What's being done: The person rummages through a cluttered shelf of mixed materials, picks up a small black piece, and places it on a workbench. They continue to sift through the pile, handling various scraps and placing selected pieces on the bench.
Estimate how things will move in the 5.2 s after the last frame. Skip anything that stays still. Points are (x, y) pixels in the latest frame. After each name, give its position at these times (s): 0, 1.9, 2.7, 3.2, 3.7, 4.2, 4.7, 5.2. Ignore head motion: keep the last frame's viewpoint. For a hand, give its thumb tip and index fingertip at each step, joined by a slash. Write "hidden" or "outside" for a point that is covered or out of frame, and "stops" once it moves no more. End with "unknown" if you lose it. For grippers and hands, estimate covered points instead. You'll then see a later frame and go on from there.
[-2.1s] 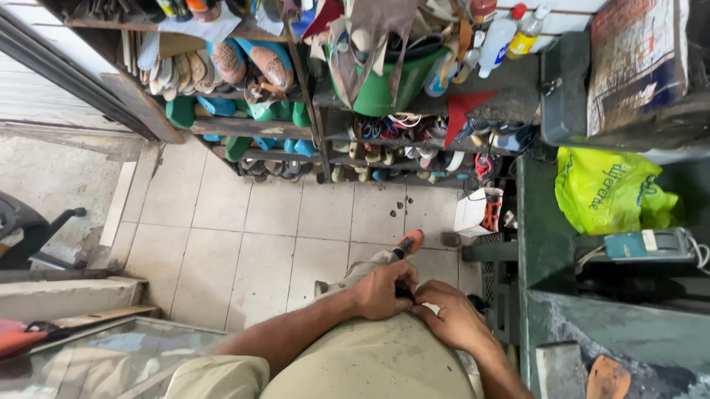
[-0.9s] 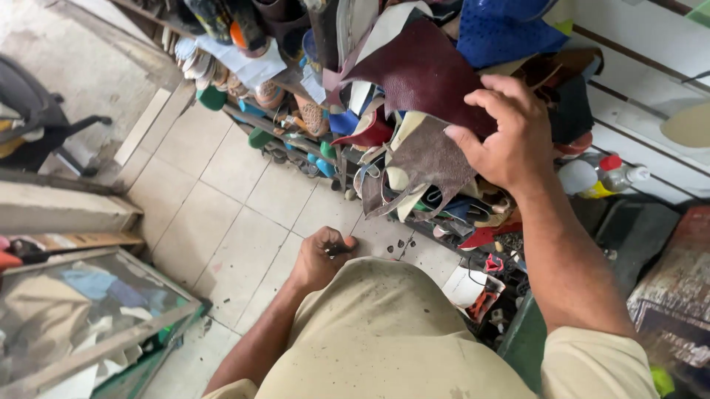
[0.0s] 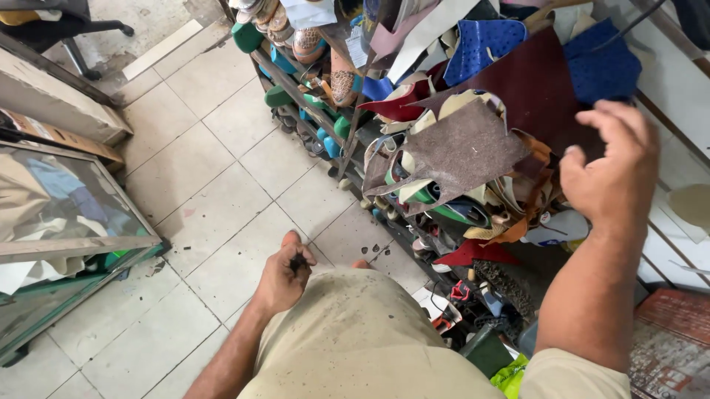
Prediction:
small black leather piece: (296, 264) hidden (289, 343) (349, 203) hidden hidden hidden hidden
long black leather strip: hidden hidden hidden hidden hidden (520, 27) (525, 2) outside
bunch of mixed leather scraps: (477, 139) (486, 143) (480, 116) (493, 130) (491, 135) (482, 131) (490, 134) (502, 137)
left hand: (298, 268)/(311, 264) (278, 344)/(303, 345) (307, 369)/(321, 353) (368, 215)/(383, 199) (417, 158)/(442, 130) (414, 158)/(436, 128) (414, 154)/(439, 126) (424, 167)/(446, 120)
right hand: (580, 148)/(584, 120) (503, 94)/(512, 99) (474, 19)/outside (480, 118)/(470, 112) (493, 51)/(502, 5) (546, 36)/(544, 26) (565, 5)/outside outside

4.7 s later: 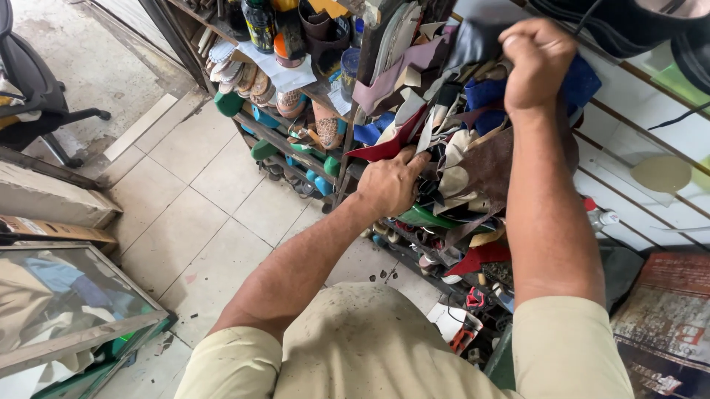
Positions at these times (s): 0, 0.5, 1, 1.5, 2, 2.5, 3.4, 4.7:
small black leather piece: hidden hidden hidden hidden (356, 112) (237, 202) hidden (152, 304)
long black leather strip: (477, 44) (505, 20) (484, 116) (468, 72) (464, 63) (304, 146) (249, 221) (228, 307)
left hand: (412, 180)/(427, 151) (424, 189)/(434, 146) (477, 161)/(440, 83) (452, 53)/(439, 88) (353, 100)/(365, 77) (250, 190)/(243, 184) (163, 229)/(199, 204) (157, 309)/(99, 304)
right hand: (509, 43)/(499, 35) outside (511, 76)/(510, 96) (446, 111)/(496, 83) (509, 42)/(522, 22) (314, 115)/(320, 101) (260, 214)/(252, 192) (218, 298)/(193, 278)

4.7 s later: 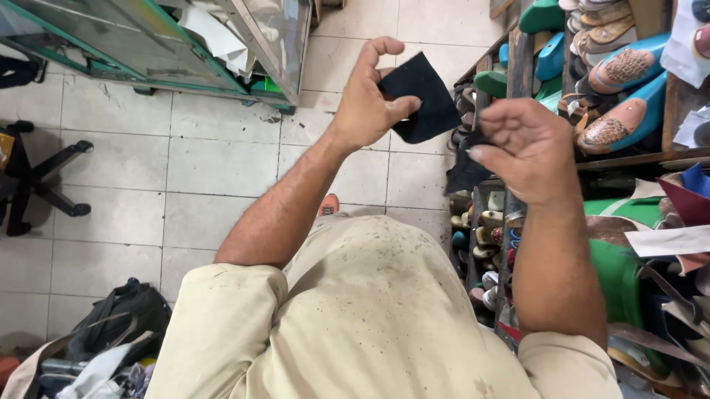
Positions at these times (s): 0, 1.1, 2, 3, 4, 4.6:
small black leather piece: (419, 98) hidden hidden (393, 166) (389, 178) hidden
long black leather strip: (468, 164) (424, 119) (424, 158) (454, 131) (411, 143) (404, 193)
left hand: (416, 104)/(401, 54) (408, 126)/(415, 81) (393, 163)/(406, 146) (379, 164)/(404, 138) (385, 164)/(398, 114) (401, 196)/(404, 190)
right hand: (470, 150)/(484, 117) (437, 124)/(453, 107) (445, 133)/(455, 112) (455, 138)/(459, 130) (411, 153)/(429, 149) (410, 197)/(418, 196)

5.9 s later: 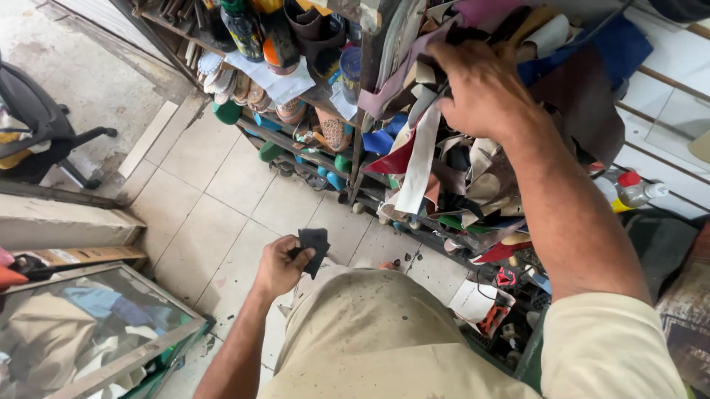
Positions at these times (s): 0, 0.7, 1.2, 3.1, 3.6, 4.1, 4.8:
long black leather strip: (313, 248) (302, 234) (300, 235) (259, 352) outside outside outside
left hand: (311, 251)/(289, 260) (302, 236)/(281, 245) (303, 233)/(280, 243) (247, 375)/(243, 369) outside outside outside
right hand: (446, 106)/(428, 50) (468, 46)/(456, 33) outside unknown

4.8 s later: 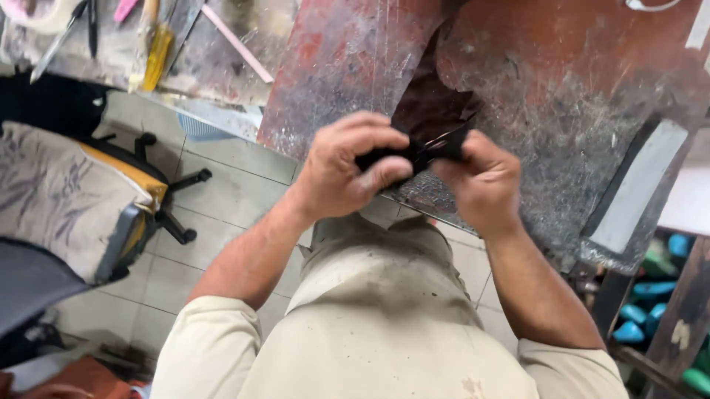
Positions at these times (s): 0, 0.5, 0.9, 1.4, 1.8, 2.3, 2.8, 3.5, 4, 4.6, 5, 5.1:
small black leather piece: (446, 145) (503, 134) (500, 137) (497, 141) (497, 141) (497, 141) (497, 141) hidden hidden hidden hidden hidden
long black leather strip: (383, 158) (377, 36) (371, 51) (371, 51) (371, 51) (371, 51) (371, 51) hidden hidden hidden hidden hidden
left hand: (409, 161)/(408, 140) (378, 73)/(372, 40) (436, 182)/(435, 136) (437, 191)/(437, 136) (410, 196)/(413, 160) (372, 181)/(364, 143) (381, 195)/(390, 193) (478, 351)/(482, 363) outside outside outside outside
right hand: (429, 165)/(443, 159) (515, 134)/(534, 112) (465, 107)/(478, 108) (479, 90)/(483, 94) (507, 81)/(502, 64) (453, 240)/(449, 245) (437, 300)/(435, 296) outside outside outside outside outside

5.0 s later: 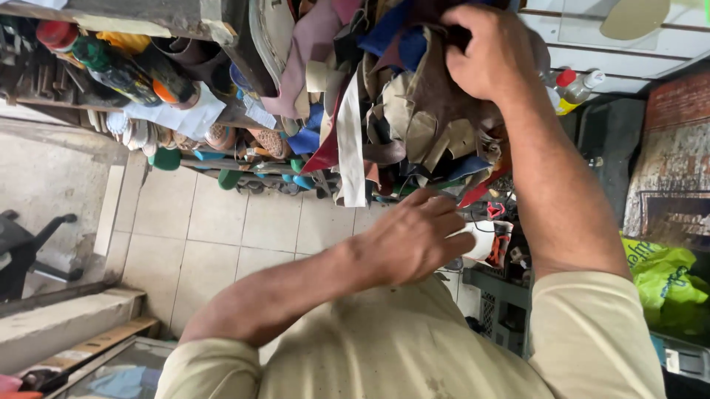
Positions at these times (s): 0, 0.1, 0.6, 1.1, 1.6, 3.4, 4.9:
bunch of mixed leather scraps: (427, 105) (420, 100) (412, 76) (400, 79) (386, 72) (409, 113) (417, 106)
left hand: (453, 236)/(453, 237) (464, 194)/(491, 178) (396, 110)/(413, 75) (374, 69)/(390, 34) (369, 58)/(377, 38) (397, 108)/(370, 119) unknown
right hand: (453, 47)/(442, 18) (428, 34)/(415, 23) (519, 21)/(516, 17) (532, 99)/(536, 92) (531, 69)/(557, 38) (438, 101)/(455, 68) (470, 109)/(487, 94)

